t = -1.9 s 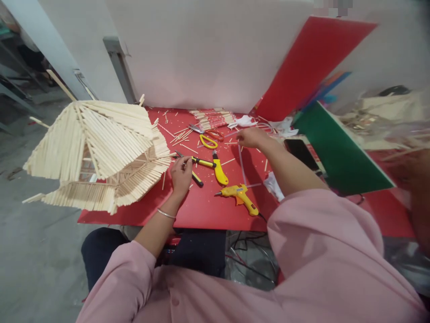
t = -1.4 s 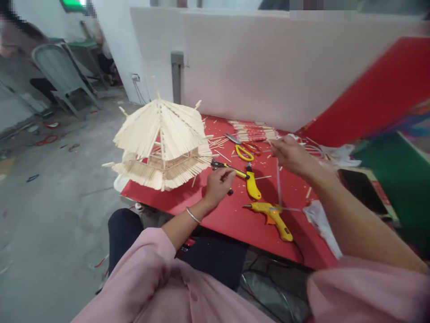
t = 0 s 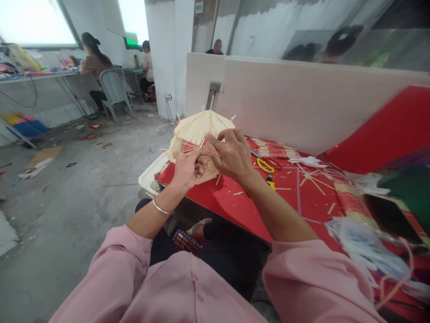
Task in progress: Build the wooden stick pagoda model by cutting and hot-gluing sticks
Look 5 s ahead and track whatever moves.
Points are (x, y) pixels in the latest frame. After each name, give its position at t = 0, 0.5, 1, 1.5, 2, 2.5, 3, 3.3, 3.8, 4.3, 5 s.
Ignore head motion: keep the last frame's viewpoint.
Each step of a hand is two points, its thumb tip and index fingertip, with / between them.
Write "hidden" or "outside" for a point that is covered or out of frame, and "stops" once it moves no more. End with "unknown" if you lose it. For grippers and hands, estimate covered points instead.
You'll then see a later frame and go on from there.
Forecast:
thin wooden stick: (202, 144) (203, 144) (202, 145) (202, 145) (209, 146) (204, 160) (204, 142) stops
right hand: (209, 146)/(205, 135) (210, 146)/(205, 134) (210, 146)/(205, 135) (210, 147)/(204, 134) (217, 140)/(216, 138) (209, 169)/(202, 164) (209, 146)/(207, 135) stops

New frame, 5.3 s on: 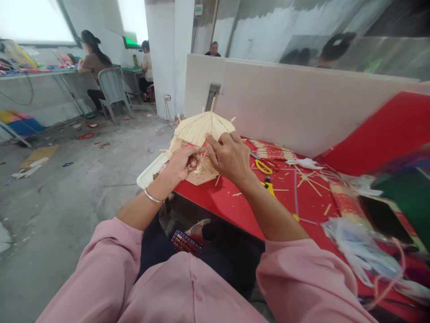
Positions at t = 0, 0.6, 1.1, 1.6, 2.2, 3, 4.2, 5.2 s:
yellow and black cutting pliers: (245, 182) (245, 182) (245, 176) (249, 188) (256, 212) (256, 219) (251, 225) (277, 211)
thin wooden stick: (204, 144) (244, 188) (246, 180) (248, 177) (254, 189) (258, 197) (245, 189) (238, 188)
left hand: (201, 148)/(203, 152) (235, 193)/(234, 197) (244, 185)/(241, 189) (246, 182)/(243, 186) (243, 194)/(241, 200) (249, 200)/(242, 208) (241, 196)/(234, 206) (240, 198)/(237, 199)
right hand: (208, 146)/(207, 134) (289, 212)/(286, 204) (239, 190)/(251, 175) unknown

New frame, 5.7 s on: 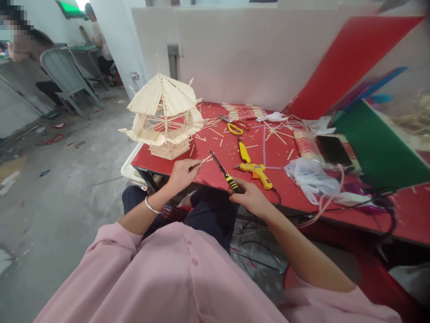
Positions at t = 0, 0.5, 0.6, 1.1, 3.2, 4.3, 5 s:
yellow and black cutting pliers: (226, 176) (223, 180) (222, 182) (221, 150) (212, 145) stops
yellow hot glue gun: (256, 172) (256, 172) (256, 172) (256, 172) (237, 119) (186, 83) (190, 76)
thin wooden stick: (206, 159) (207, 161) (207, 160) (205, 160) (162, 117) (157, 116) (161, 110)
left hand: (202, 166)/(203, 170) (204, 165)/(203, 171) (205, 163)/(205, 169) (206, 161)/(203, 164) (164, 126)/(163, 131) (161, 125)/(157, 129) (165, 116)/(160, 123)
right hand: (230, 197)/(222, 185) (227, 199)/(226, 193) (225, 200)/(224, 194) (221, 167)/(220, 163) (223, 136)/(235, 132) (189, 100)/(198, 85) (193, 93)/(202, 77)

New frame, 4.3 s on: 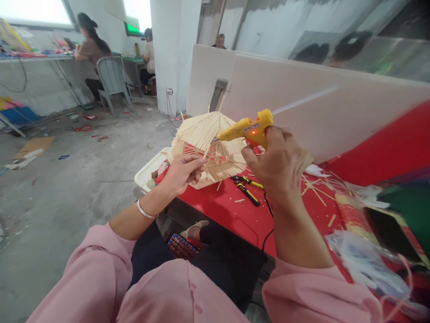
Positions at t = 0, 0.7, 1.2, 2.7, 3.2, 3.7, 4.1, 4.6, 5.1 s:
yellow hot glue gun: (251, 129) (258, 123) (259, 123) (260, 123) (259, 124) (257, 125) (261, 127) (258, 129) (258, 129)
thin wooden stick: (208, 150) (212, 145) stops
left hand: (208, 159)/(203, 163) (213, 151)/(207, 158) (212, 147)/(208, 155) (208, 148)/(205, 150) (211, 149)/(208, 153) (208, 149)/(206, 153) (205, 145)/(204, 150) (210, 150)/(208, 152) (207, 147)/(204, 150)
right hand: (247, 144)/(259, 130) (252, 138)/(265, 124) (252, 138)/(265, 124) (252, 139)/(267, 126) (252, 140)/(267, 128) stops

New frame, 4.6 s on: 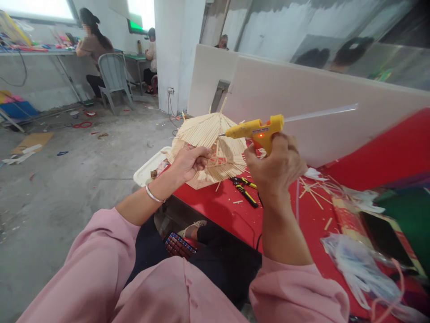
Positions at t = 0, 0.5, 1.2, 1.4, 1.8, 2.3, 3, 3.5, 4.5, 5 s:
yellow hot glue gun: (259, 131) (260, 131) (266, 133) (275, 161) (283, 237) (281, 230) stops
short wooden stick piece: (218, 187) (218, 187) (218, 187) (218, 187) (218, 187) (226, 186) (248, 198) (240, 201) (246, 171) (241, 171)
left hand: (210, 150)/(208, 152) (208, 148)/(205, 151) (195, 151)/(197, 154) (178, 173)/(183, 177) (221, 203)/(222, 207) (220, 190)/(221, 191) (247, 208)/(237, 205) (243, 211)/(231, 209) (247, 175)/(242, 177) (240, 176)/(237, 179)
right hand: (252, 146)/(266, 133) (252, 145)/(266, 133) (254, 143)/(271, 134) (256, 172)/(269, 170) (284, 248)/(283, 241) (292, 241)/(293, 235) (252, 192)/(253, 188) (265, 189)/(262, 185) (251, 159)/(246, 158) (246, 158)/(243, 158)

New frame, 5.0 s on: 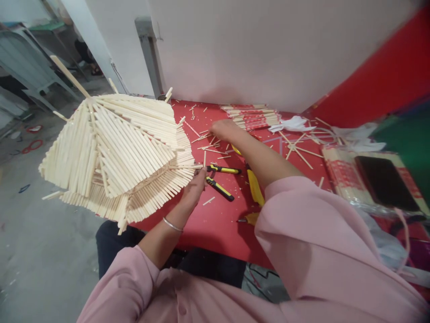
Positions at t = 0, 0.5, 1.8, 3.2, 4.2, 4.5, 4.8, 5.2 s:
short wooden stick piece: (205, 160) hidden (193, 182) hidden hidden hidden hidden hidden
thin wooden stick: hidden (201, 138) hidden (105, 193) (98, 202) (103, 185) (105, 172) (105, 171)

